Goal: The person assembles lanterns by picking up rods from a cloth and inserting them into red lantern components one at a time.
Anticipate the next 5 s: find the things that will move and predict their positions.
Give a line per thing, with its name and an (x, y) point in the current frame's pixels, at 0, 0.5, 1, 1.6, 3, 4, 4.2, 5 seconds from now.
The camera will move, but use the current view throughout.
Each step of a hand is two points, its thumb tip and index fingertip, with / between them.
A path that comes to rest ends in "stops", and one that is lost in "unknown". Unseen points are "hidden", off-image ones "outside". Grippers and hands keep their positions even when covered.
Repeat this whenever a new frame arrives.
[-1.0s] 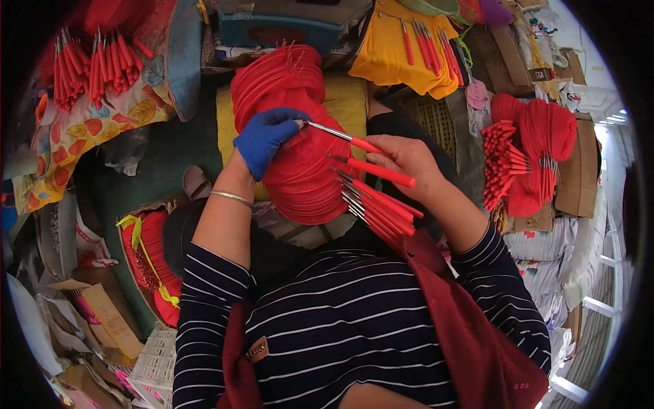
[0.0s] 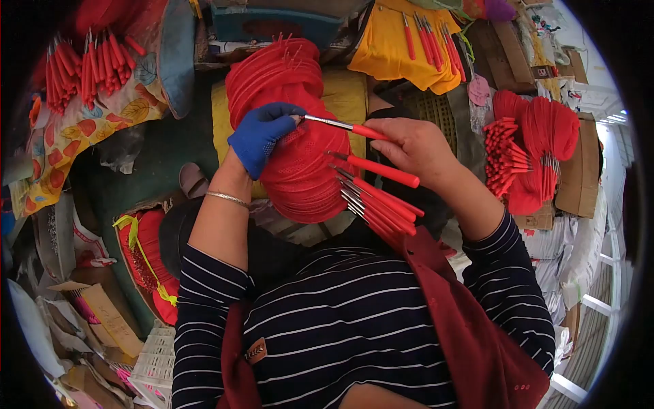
stack of red lantern components: (291, 135) (291, 127) (309, 124) (299, 123) (307, 126) (306, 133) (299, 141) (276, 151)
red-handled metal rod: (353, 128) (362, 136) (369, 144) (364, 166) hidden hidden hidden hidden
red-handled metal rod: (409, 38) (409, 38) (413, 31) (390, 54) (402, 143) (374, 154) (375, 161) (367, 166)
red-handled metal rod: (423, 41) (423, 41) (423, 41) (423, 41) (423, 41) (396, 83) (353, 113) (340, 122)
left hand: (296, 118)/(301, 112) (321, 143)/(321, 124) (286, 93)/(283, 74) (304, 133)/(312, 128) (302, 123)/(303, 100) (290, 114)/(298, 105) (287, 116)/(296, 107) (294, 114)/(300, 106)
right hand: (375, 143)/(369, 124) (355, 160)/(344, 146) (400, 52)/(400, 44) (381, 76)/(375, 68) (388, 132)/(362, 108) (391, 102)/(385, 98) (365, 143)/(361, 142) (364, 140)/(354, 125)

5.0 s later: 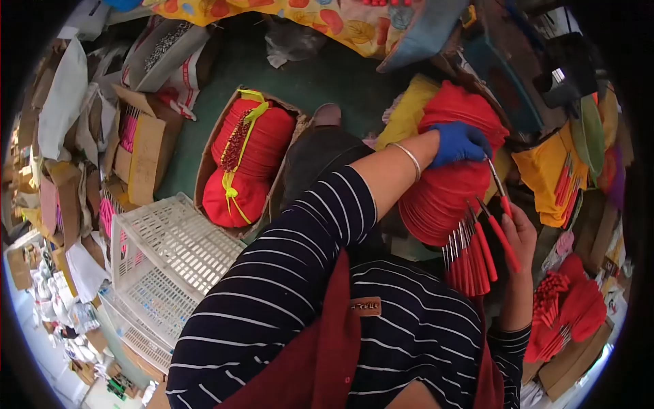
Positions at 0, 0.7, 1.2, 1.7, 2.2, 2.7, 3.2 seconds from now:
stack of red lantern components: (450, 169) (462, 170) (461, 172) (470, 174) (486, 173) (478, 168) (469, 173)
red-handled metal rod: (501, 191) (508, 191) (514, 192) (518, 200) (499, 234) (498, 227) (490, 238)
red-handled metal rod: (561, 179) (561, 179) (561, 179) (561, 179) (564, 171) (554, 177) (502, 196)
left hand: (484, 159)/(488, 158) (483, 156)/(487, 156) (480, 163)/(487, 160) (482, 162)/(490, 144) (484, 151)/(495, 148) (481, 147)/(491, 136) (481, 161)/(487, 159)
right hand: (506, 216)/(506, 201) (512, 218)/(516, 202) (518, 217)/(521, 204) (513, 215)/(512, 198) (560, 183)/(562, 180) (550, 187)/(555, 175) (507, 221)/(505, 216)

